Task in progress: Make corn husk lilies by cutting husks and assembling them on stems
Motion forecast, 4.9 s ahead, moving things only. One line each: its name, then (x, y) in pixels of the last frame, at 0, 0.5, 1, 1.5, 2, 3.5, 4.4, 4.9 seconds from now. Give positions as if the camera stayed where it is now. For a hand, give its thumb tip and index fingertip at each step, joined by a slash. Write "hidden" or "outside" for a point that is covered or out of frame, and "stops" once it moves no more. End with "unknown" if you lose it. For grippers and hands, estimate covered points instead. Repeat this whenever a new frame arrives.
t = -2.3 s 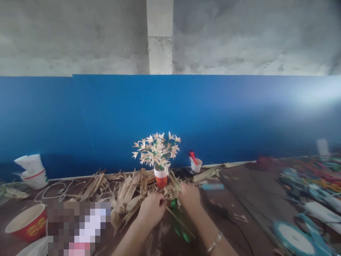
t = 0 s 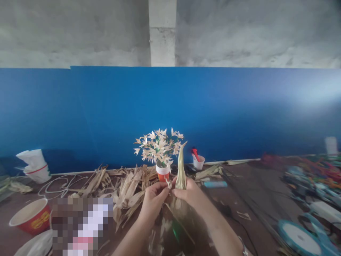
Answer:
pale green corn husk bundle: (181, 181) (181, 184) (182, 182) (182, 183) (183, 183) (192, 180) (180, 164) (180, 164)
short corn husk sliver: hidden hidden hidden hidden hidden (157, 180) (155, 177) (169, 188)
left hand: (174, 186)/(172, 188) (172, 188)/(172, 190) (175, 190)/(170, 193) (172, 190)/(168, 194) (173, 191)/(171, 196) (159, 180)/(157, 182) (156, 176)/(154, 179) (175, 191)/(173, 198)
right hand: (173, 192)/(172, 185) (174, 190)/(173, 184) (172, 193)/(175, 185) (173, 195)/(173, 184) (175, 197)/(173, 184) (185, 179)/(182, 172) unknown

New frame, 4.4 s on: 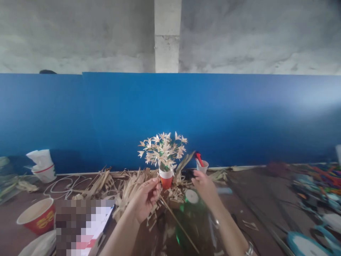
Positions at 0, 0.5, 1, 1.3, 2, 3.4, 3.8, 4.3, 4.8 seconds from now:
pale green corn husk bundle: (182, 168) (182, 168) (182, 168) (182, 168) (188, 163) (183, 193) (183, 193) (203, 181) (190, 184)
short corn husk sliver: (159, 181) (173, 193) (180, 189) (183, 190) hidden hidden hidden hidden hidden
thin corn husk strip: hidden hidden hidden hidden hidden hidden (171, 182) (141, 167) (148, 170)
left hand: (160, 180)/(158, 183) (180, 196)/(177, 204) (180, 195)/(176, 204) (176, 192)/(175, 200) (170, 203)/(172, 204) (175, 191)/(169, 197) (174, 190)/(169, 196) (139, 172)/(135, 173) (150, 176)/(150, 179)

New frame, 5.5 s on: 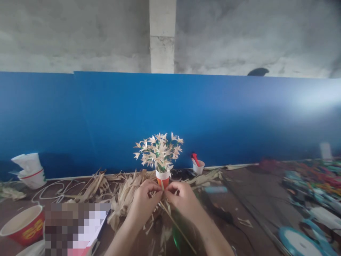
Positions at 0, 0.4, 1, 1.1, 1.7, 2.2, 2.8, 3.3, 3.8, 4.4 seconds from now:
thin corn husk strip: (163, 191) (161, 186) (156, 184) (161, 186) (160, 190) (131, 170) (159, 186) (157, 186) (159, 191) (166, 189)
left hand: (160, 191)/(163, 194) (153, 186)/(154, 189) (157, 182)/(154, 187) (160, 183)/(157, 189) (158, 182)/(158, 187) (141, 174)/(139, 181) (159, 182)/(160, 183) (155, 180)/(154, 183) (161, 203)/(161, 206) (165, 189)/(167, 189)
right hand: (166, 192)/(165, 197) (174, 187)/(171, 190) (178, 177)/(174, 180) (166, 184)/(163, 186) (160, 194)/(161, 199) (185, 190)/(182, 190) (160, 187)/(161, 195) (164, 189)/(163, 193) (164, 196)/(163, 201) (166, 184)/(166, 192)

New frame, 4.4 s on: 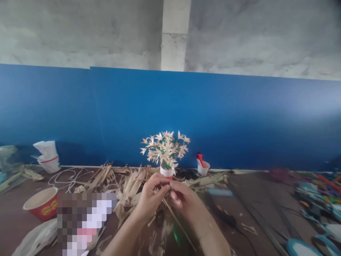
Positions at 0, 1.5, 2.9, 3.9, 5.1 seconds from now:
left hand: (169, 185)/(172, 185) (164, 182)/(163, 186) (163, 180)/(159, 189) (167, 187)/(171, 187) (165, 188)/(169, 191)
right hand: (171, 181)/(170, 189) (169, 185)/(166, 185) (171, 187)/(169, 186) stops

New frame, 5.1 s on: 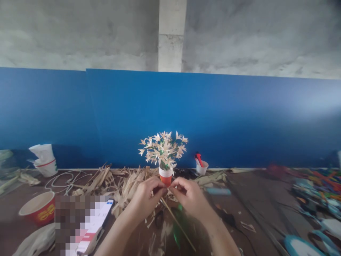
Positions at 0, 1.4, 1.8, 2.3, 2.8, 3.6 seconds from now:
thin corn husk strip: (167, 188) (168, 183) (168, 185) (174, 187) (172, 205) (163, 198)
left hand: (164, 188)/(168, 192) (168, 182)/(167, 189) (172, 187)/(173, 193) (178, 189)/(182, 190) (169, 208)/(173, 210) (165, 203)/(163, 208)
right hand: (171, 189)/(170, 192) (170, 183)/(167, 182) (172, 182)/(170, 188) (176, 183)/(178, 191) (177, 195)/(180, 205) unknown

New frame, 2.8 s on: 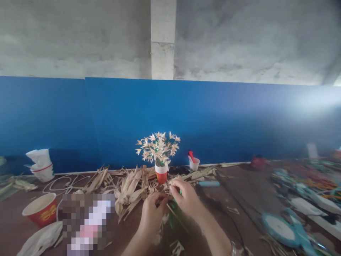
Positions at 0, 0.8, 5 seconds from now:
thin corn husk strip: (167, 196) (160, 191) (145, 183)
black hot glue gun: (215, 206) hidden (201, 199)
left hand: (165, 199)/(168, 201) (161, 195)/(160, 200) (146, 187)/(147, 188)

